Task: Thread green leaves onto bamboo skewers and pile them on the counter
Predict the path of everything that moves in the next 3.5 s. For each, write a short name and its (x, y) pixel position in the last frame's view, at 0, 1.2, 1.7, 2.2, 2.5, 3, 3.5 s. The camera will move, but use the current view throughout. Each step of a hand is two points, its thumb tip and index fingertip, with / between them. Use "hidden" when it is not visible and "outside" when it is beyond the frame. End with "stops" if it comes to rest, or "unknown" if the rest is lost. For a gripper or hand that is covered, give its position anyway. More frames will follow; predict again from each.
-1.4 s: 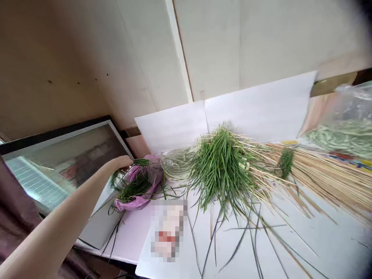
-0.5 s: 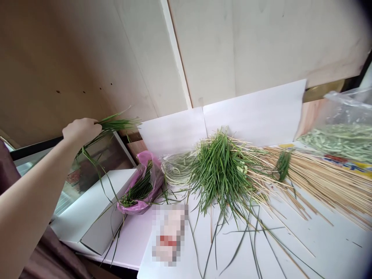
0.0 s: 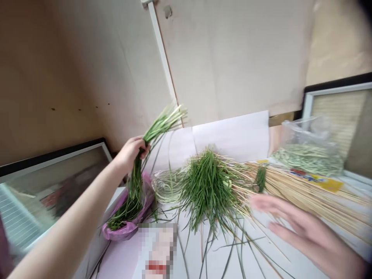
bunch of green chives: (145, 146) (245, 197) (205, 171) (229, 197) (260, 213) (219, 175) (230, 249)
left hand: (147, 148)/(147, 146) (253, 210)/(253, 199) (221, 173)/(212, 175) (246, 204)/(241, 209) (283, 233)/(279, 232) (234, 183)/(223, 200) (263, 250)/(251, 241)
right hand: (257, 209)/(248, 188) (245, 168)/(258, 191) outside outside (285, 206)/(293, 226) (318, 174)/(306, 179) (316, 214)/(319, 211)

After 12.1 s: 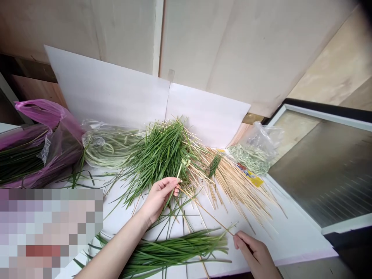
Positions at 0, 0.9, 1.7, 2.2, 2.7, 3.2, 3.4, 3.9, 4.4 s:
bamboo skewer: (214, 218) (212, 217) (210, 214) (208, 212) (190, 202) (192, 197) (214, 205) (218, 204) (216, 210)
single green chive leaf: (171, 192) (174, 190) (174, 191) (174, 189) (195, 218) (203, 227) (205, 223) (208, 223) hidden
single green chive leaf: hidden hidden hidden hidden hidden hidden (184, 203) (183, 192) (173, 178)
left hand: (180, 181)/(181, 182) (182, 182)/(181, 184) (183, 183)/(180, 185) (181, 181)/(179, 182) (205, 213)/(196, 214) (208, 230)/(203, 222) (193, 210)/(194, 199) (186, 192)/(184, 191) (176, 175)/(180, 179)
right hand: (236, 236)/(243, 253) (237, 236)/(245, 254) (233, 234)/(233, 247) (232, 234)/(231, 247) (216, 235)/(211, 246) (216, 234)/(209, 241) (228, 231)/(221, 238) (234, 230)/(228, 238) (240, 237)/(239, 249)

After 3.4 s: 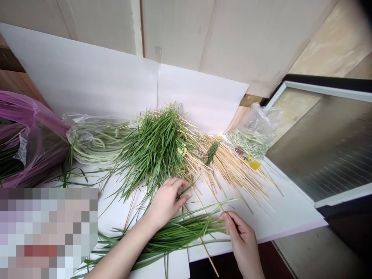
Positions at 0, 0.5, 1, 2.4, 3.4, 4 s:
bamboo skewer: (212, 191) (216, 190) (214, 196) (207, 195) (207, 196) (202, 195)
single green chive leaf: (181, 192) (179, 182) (167, 169) (167, 171) (173, 176) (185, 186)
left hand: (190, 198)/(191, 188) (182, 182)/(180, 180) (170, 166)/(174, 170) (173, 168)/(174, 167) (177, 172)/(178, 174) (188, 182)/(186, 187)
right hand: (226, 215)/(220, 221) (232, 213)/(227, 221) (238, 219)/(237, 230) (237, 220)/(237, 231) (237, 220)/(238, 232) (232, 221)/(233, 233)

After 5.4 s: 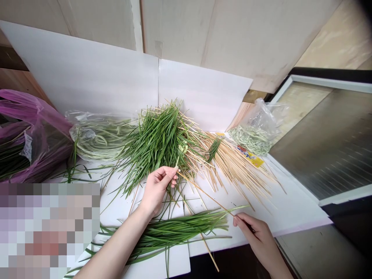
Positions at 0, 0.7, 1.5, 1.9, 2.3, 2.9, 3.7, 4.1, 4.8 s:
single green chive leaf: (174, 174) (190, 190) (207, 218) hidden hidden hidden hidden hidden hidden
single green chive leaf: hidden hidden hidden (192, 202) (183, 184) (176, 177) stops
left hand: (179, 170)/(178, 175) (197, 189)/(194, 196) (205, 217)/(208, 219) (190, 205)/(197, 205) (183, 186)/(188, 189) (180, 171)/(183, 179) (177, 170)/(177, 173) (177, 169)/(178, 172) (180, 170)/(179, 176)
right hand: (236, 217)/(238, 229) (227, 217)/(228, 229) (229, 219)/(232, 234) (232, 219)/(234, 232) (232, 219)/(233, 232) (234, 217)/(236, 230) stops

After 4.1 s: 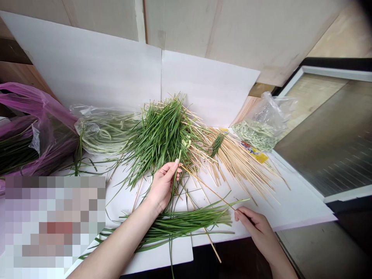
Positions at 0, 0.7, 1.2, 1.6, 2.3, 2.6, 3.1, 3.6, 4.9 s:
bamboo skewer: (210, 188) (210, 188) (210, 188) (209, 188) (191, 187) (230, 180) (224, 190) (205, 194) (211, 189)
single green chive leaf: (176, 169) (178, 169) (181, 170) (183, 170) (209, 207) (230, 203) hidden hidden hidden
single green chive leaf: hidden hidden hidden hidden hidden hidden hidden (205, 209) (181, 164)
left hand: (180, 163)/(181, 166) (183, 164)/(182, 169) (185, 166)/(185, 170) (188, 168)/(185, 174) (209, 202)/(207, 202) (193, 213)/(212, 209) (199, 207)/(216, 211) (209, 213)/(210, 213) (184, 165)/(183, 166)
right hand: (238, 210)/(240, 223) (239, 211)/(241, 223) (239, 211)/(239, 223) (236, 210)/(236, 222) (224, 211)/(222, 222) (250, 209)/(247, 218) (254, 218)/(254, 230) (244, 218)/(245, 233) (243, 212)/(249, 227)

